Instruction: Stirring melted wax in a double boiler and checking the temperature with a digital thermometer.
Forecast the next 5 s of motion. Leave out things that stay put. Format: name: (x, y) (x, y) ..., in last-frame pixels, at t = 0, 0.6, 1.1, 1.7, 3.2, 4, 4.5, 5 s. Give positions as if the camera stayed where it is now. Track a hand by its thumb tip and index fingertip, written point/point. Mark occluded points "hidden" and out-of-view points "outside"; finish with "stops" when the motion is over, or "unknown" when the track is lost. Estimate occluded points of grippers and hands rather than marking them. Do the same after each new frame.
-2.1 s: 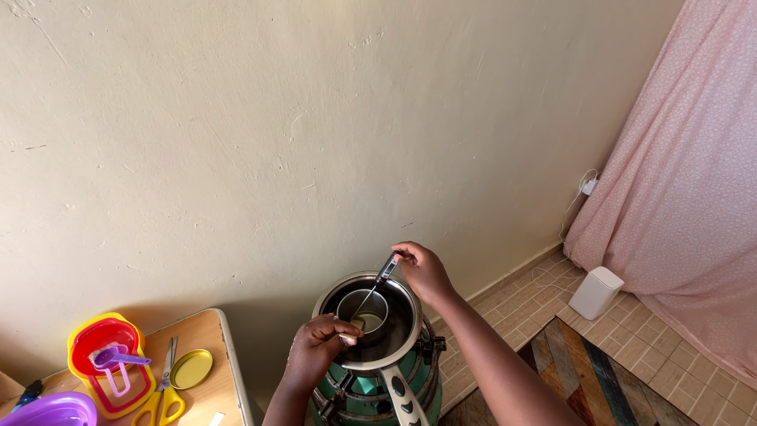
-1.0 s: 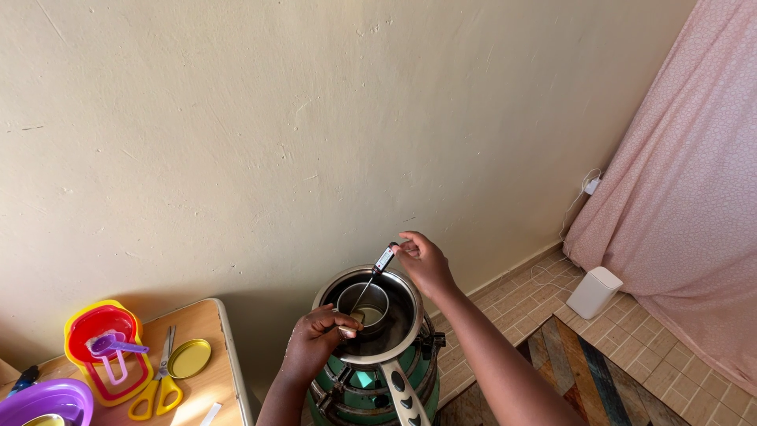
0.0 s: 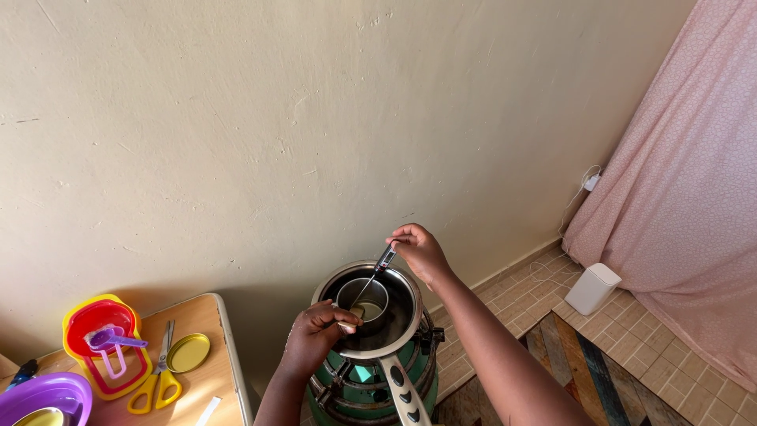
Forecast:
digital probe thermometer: (383, 259) (384, 262) (383, 259) (384, 261) (384, 260) (399, 273) (394, 276) (397, 290)
wooden stirring stick: (351, 321) (351, 321) (350, 321) (351, 320) (350, 318) (352, 320) (359, 322) (365, 331)
left hand: (347, 324)/(360, 323) (347, 323)/(360, 323) (346, 323)/(359, 323) (347, 323)/(358, 323) (347, 321)/(357, 320) (351, 322)/(361, 325) (350, 332)/(369, 327) (349, 341)/(370, 335)
right hand: (393, 242)/(394, 238) (392, 242)/(393, 245) (396, 244)/(391, 233) (393, 241)/(395, 237) (395, 248)/(392, 238) (411, 266)/(412, 254) (407, 270)/(408, 259) (408, 281)/(404, 271)

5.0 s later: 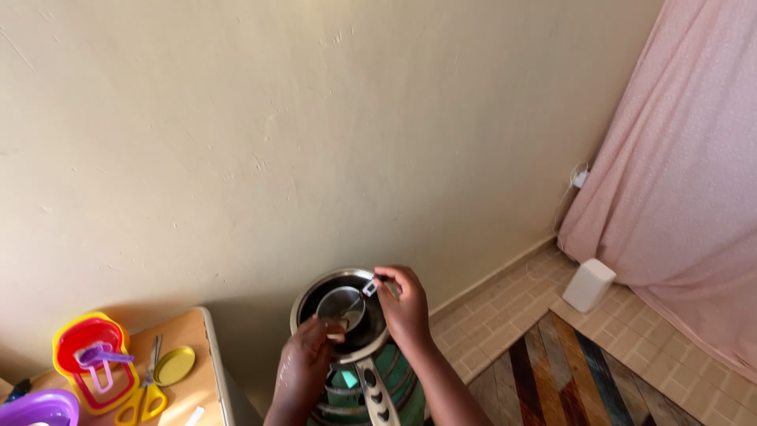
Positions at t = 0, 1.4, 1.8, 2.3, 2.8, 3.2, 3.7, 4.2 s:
wooden stirring stick: (338, 330) (326, 321) (327, 323) (331, 324) (329, 325) (330, 325) (331, 329) (335, 329)
left hand: (323, 341)/(344, 334) (310, 340)/(330, 328) (315, 338)/(331, 333) (328, 332)/(340, 331) (330, 328)/(340, 333) (328, 332)/(341, 336) (340, 328)/(342, 335) (339, 329)/(345, 333)

